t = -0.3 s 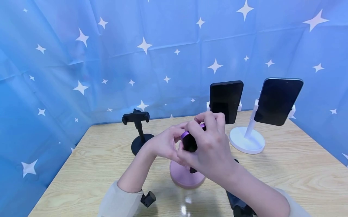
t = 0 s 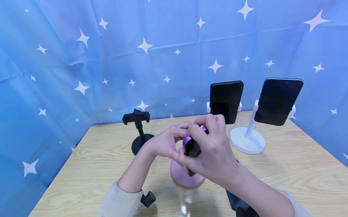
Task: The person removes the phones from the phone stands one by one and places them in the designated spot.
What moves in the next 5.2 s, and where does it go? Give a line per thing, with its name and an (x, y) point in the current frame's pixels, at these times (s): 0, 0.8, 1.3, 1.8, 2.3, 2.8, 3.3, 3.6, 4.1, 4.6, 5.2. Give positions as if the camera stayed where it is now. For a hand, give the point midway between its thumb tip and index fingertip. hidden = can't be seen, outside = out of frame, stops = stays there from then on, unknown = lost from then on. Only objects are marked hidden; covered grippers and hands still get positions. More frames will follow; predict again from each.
purple-edged smartphone: (193, 149) (204, 161) (227, 168) (251, 162) (269, 179) (272, 185) (272, 185) (273, 185) (270, 184) (267, 184) (265, 183)
pink phone stand: (184, 166) (188, 162) (190, 159) (191, 159) (189, 154) (181, 135) (177, 127) stops
left hand: (198, 153) (199, 154) (198, 139) (203, 139) (200, 133) (191, 114) (186, 107) (185, 108) stops
right hand: (190, 142) (204, 154) (224, 158) (242, 145) (248, 158) (253, 163) (254, 163) (255, 163) (253, 163) (250, 164) (249, 165)

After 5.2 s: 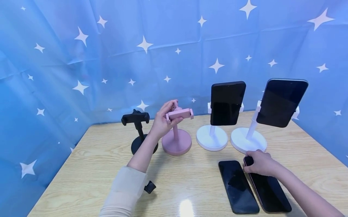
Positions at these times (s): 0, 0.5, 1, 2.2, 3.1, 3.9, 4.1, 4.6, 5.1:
smartphone in black case: (227, 104) (227, 104) (227, 104) (227, 104) (227, 104) (228, 106) (228, 107) (226, 111) (225, 115)
white phone stand: (213, 130) (213, 130) (213, 130) (213, 130) (213, 130) (214, 130) (214, 131) (213, 134) (210, 142)
right hand: (250, 167) (249, 165) (249, 165) (242, 159) (245, 109) (245, 110) (246, 113) (243, 118) (242, 123)

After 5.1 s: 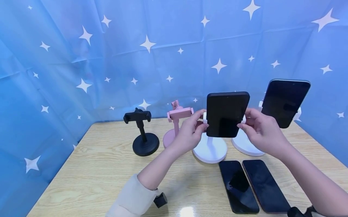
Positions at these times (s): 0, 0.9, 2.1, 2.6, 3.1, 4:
smartphone in black case: (226, 115) (211, 139) (211, 151) (208, 151) (207, 146) (205, 147)
white phone stand: (210, 142) (196, 167) (194, 173) (192, 174) stops
left hand: (213, 118) (196, 149) (195, 152) (211, 148) (209, 155) (207, 156)
right hand: (244, 123) (231, 146) (231, 147) unknown

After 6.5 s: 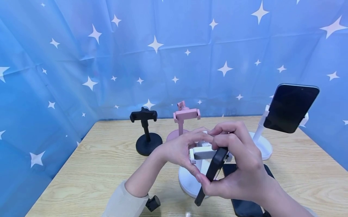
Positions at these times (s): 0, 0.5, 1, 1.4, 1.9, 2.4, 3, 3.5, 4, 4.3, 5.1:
smartphone in black case: hidden hidden hidden (271, 183) (295, 191) (300, 192) (299, 191) stops
white phone stand: (197, 167) (196, 166) (198, 166) (201, 158) (212, 141) (217, 130) (215, 129) stops
left hand: (214, 162) (219, 153) (218, 151) (220, 141) (235, 125) (240, 114) (238, 110) (237, 109) (236, 108) (235, 108) (230, 105)

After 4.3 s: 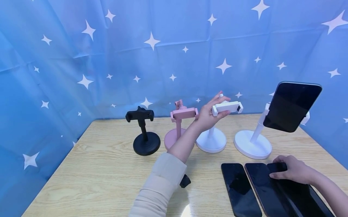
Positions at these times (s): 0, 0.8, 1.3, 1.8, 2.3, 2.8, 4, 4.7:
light blue-edged smartphone: (291, 107) (291, 107) (291, 107) (291, 110) (289, 117) (287, 115) (254, 133) (232, 145)
white phone stand with wide base: (257, 131) (257, 131) (257, 131) (260, 139) (260, 141) (251, 144) (210, 162) (195, 170)
left hand: (234, 107) (229, 104) (249, 128) (274, 116) (271, 118) (266, 118) (225, 143) (210, 156)
right hand: (276, 169) (277, 169) (290, 140) (301, 119) (299, 123) (293, 122) (265, 147) (240, 156)

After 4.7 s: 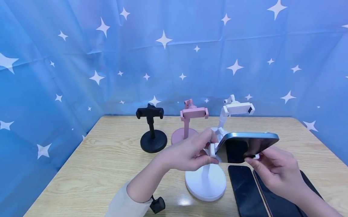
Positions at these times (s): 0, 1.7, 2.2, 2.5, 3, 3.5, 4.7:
light blue-edged smartphone: (245, 147) (247, 155) (244, 156) (243, 156) (240, 155) (237, 155) (234, 151)
left hand: (220, 156) (222, 149) (240, 158) (238, 157) (233, 159) (233, 157) (230, 162)
right hand: (252, 159) (271, 153) unknown

